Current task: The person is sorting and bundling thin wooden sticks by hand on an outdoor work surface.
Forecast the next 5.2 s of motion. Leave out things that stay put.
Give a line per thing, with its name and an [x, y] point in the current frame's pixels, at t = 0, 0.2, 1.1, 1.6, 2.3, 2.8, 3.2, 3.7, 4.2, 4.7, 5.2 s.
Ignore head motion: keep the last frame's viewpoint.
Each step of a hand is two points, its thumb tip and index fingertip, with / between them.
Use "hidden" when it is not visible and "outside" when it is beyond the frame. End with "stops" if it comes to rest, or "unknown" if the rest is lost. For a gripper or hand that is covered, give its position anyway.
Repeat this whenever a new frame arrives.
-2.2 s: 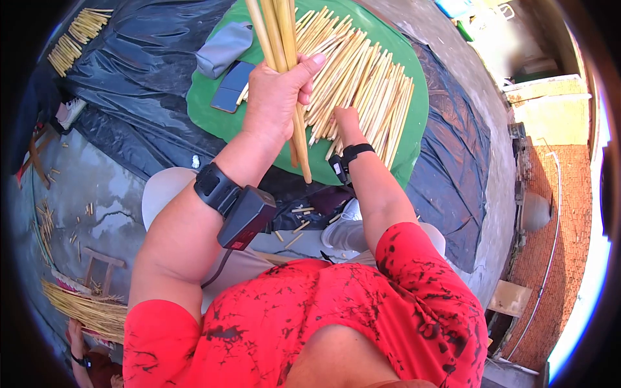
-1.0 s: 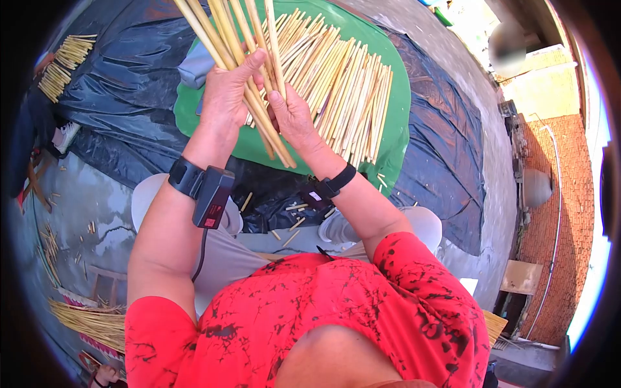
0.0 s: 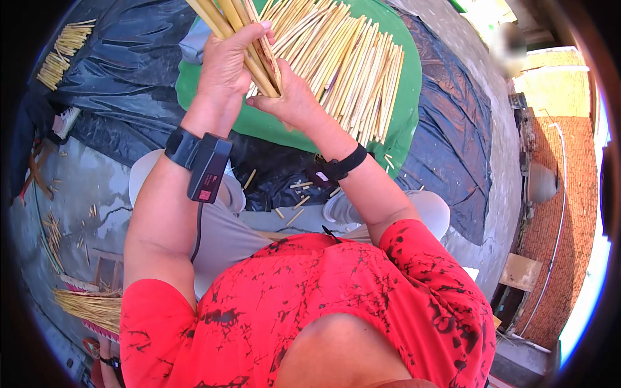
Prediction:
bundle of thin wooden sticks: [238, 29] [251, 33] [254, 38] [255, 37] [257, 40] [254, 41] [252, 41] [267, 40] [325, 47] [312, 51] [325, 55]
pair of thin wooden sticks: hidden hidden hidden hidden [348, 51] [356, 19] [272, 31] [283, 41] hidden hidden hidden
left hand: [263, 22]/[255, 16] [271, 25]/[272, 14] [278, 28]/[271, 16] [284, 31]/[274, 22] [286, 35]/[276, 27] [281, 32]/[271, 27] [270, 25]/[265, 16] [281, 27]/[274, 6] [344, 51]/[339, 27] [325, 77]/[322, 43] [333, 85]/[330, 53]
right hand: [250, 97]/[266, 77] [257, 103]/[259, 86] [315, 90]/[316, 100] [316, 87]/[317, 95] [333, 88]/[346, 89] [339, 63]/[336, 73] [281, 75]/[271, 75] [289, 78]/[277, 82] [291, 87]/[311, 56] [285, 90]/[301, 70] [288, 94]/[295, 84]

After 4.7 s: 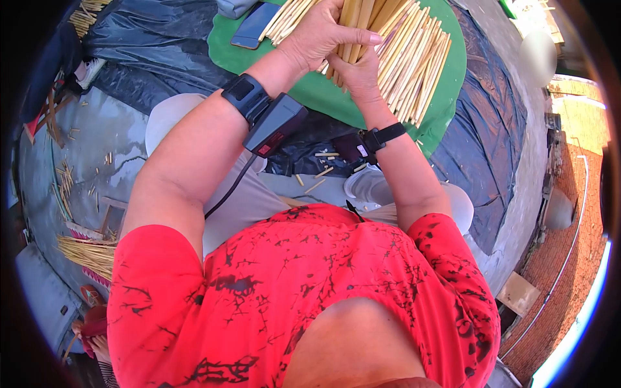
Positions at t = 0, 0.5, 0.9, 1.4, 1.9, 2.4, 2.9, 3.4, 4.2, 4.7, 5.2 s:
bundle of thin wooden sticks: [361, 15] [374, 22] [385, 27] [394, 30] [441, 48] [441, 75] [482, 114] [457, 95] [431, 82] [432, 83] [422, 83]
left hand: [374, 42]/[373, 8] [380, 52]/[381, 19] [386, 60]/[381, 32] [380, 46]/[372, 9] [387, 115]/[387, 100] [394, 138]/[393, 120] [434, 165]/[435, 158] [416, 152]/[418, 124] [395, 150]/[402, 134] [408, 141]/[409, 134] [391, 141]/[387, 126]
right hand: [326, 51]/[346, 34] [328, 56]/[338, 47] [336, 56]/[346, 44] [354, 43]/[361, 34] [406, 49]/[405, 46] [426, 71]/[423, 64] [476, 102]/[469, 90] [440, 92]/[444, 85] [420, 72]/[410, 72] [427, 67]/[415, 68] [413, 70]/[416, 72]

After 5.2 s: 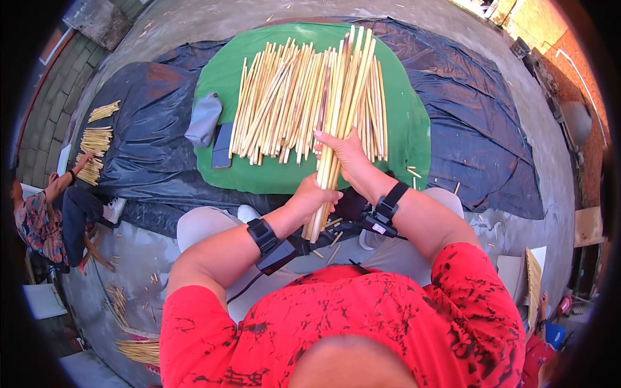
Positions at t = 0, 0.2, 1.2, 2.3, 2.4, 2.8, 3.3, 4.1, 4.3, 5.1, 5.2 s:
bundle of thin wooden sticks: [339, 131] [340, 133] [330, 113] [382, 102] [373, 100] [327, 92] [334, 88] [362, 94] [367, 95] [359, 95] [359, 95]
large pile of wooden sticks: [291, 104] [291, 104] [291, 104] [291, 104] [295, 104] [273, 103] stops
left hand: [341, 192]/[335, 182] [346, 195]/[339, 182] [328, 165]/[305, 139] [286, 155]/[292, 150] [287, 157]/[293, 152] [285, 161]/[291, 155] [291, 157]/[296, 154] [296, 162]/[300, 158] stops
right hand: [321, 128]/[331, 125] [324, 134]/[331, 127] [313, 134]/[315, 124] [377, 117]/[385, 108] [369, 115]/[376, 105] [320, 102]/[327, 94] [322, 100]/[332, 93] [348, 100]/[366, 90] [352, 97]/[368, 88] [339, 94]/[360, 83] [324, 95]/[343, 79]

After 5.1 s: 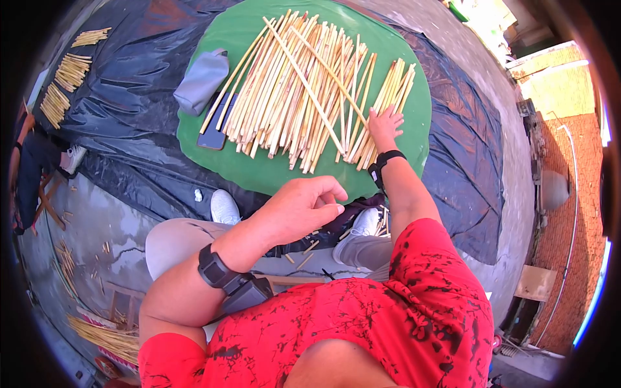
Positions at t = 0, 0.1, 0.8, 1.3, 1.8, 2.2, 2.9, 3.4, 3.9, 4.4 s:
bundle of thin wooden sticks: hidden hidden hidden hidden hidden hidden [308, 89] [315, 99] [271, 117] [377, 134]
single thin wooden stick: [362, 105] [362, 105] [409, 135] hidden hidden hidden hidden hidden hidden hidden
left hand: [339, 208]/[341, 199] [338, 208]/[339, 200] [328, 209]/[330, 200] [336, 213]/[337, 204] [330, 212]/[331, 205] [323, 212]/[324, 205] [325, 202]/[326, 198] [325, 191]/[325, 183] [298, 135]/[303, 104] [390, 169]/[388, 143]
right hand: [369, 105]/[393, 102] [354, 100]/[378, 90] [404, 143]/[410, 144] [383, 114]/[392, 112] [336, 91]/[341, 101] [325, 92]/[325, 94] [304, 106]/[310, 104] [307, 112]/[315, 106] [280, 163]/[275, 139] [340, 161]/[344, 143]

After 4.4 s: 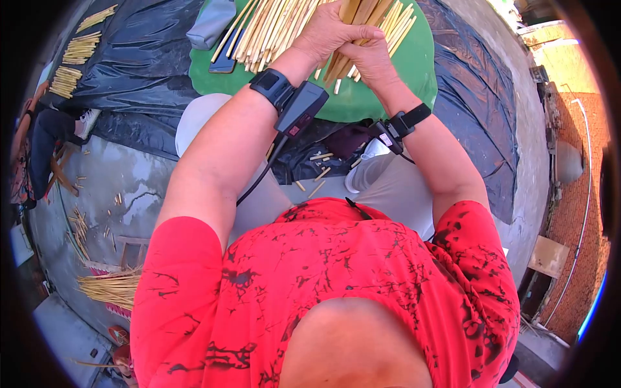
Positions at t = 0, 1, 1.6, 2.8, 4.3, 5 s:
bundle of thin wooden sticks: [361, 15] [370, 13] [382, 22] [392, 30] [386, 36] [347, 28]
left hand: [375, 34]/[371, 19] [383, 48]/[365, 22] [373, 87]/[372, 76] [369, 91]/[367, 76] [382, 78]/[373, 60] [354, 54]/[354, 56]
right hand: [334, 43]/[336, 30] [343, 38]/[346, 28] [367, 22]/[360, 22] [404, 11]/[407, 22] [383, 22]/[388, 24] [433, 21]/[423, 20]

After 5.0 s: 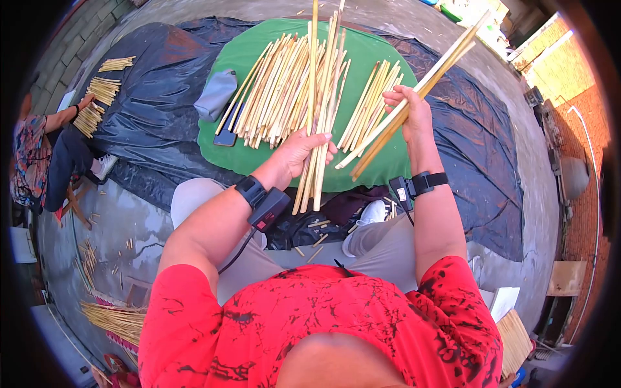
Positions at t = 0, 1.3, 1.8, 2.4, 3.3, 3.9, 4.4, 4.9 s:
bundle of thin wooden sticks: [321, 109] [341, 121] [317, 112] [324, 111] [283, 96] [259, 101] [269, 97] [266, 85]
small bunch of wooden sticks: [415, 95] [374, 107] [382, 107] [374, 106] [435, 91] [365, 91] [358, 86] [281, 101]
left hand: [329, 133]/[330, 134] [352, 152]/[348, 123] [329, 129]/[324, 115] [336, 144]/[333, 126] [298, 105]/[297, 98] [272, 104]/[271, 97] [287, 109]/[284, 102] [281, 119]/[286, 104]
right hand: [401, 85]/[393, 85] [351, 103]/[357, 104] [373, 92]/[373, 95] [356, 96]/[362, 96] [415, 81]/[425, 80] [339, 98]/[345, 97] [326, 110]/[330, 107] [278, 155]/[273, 145]

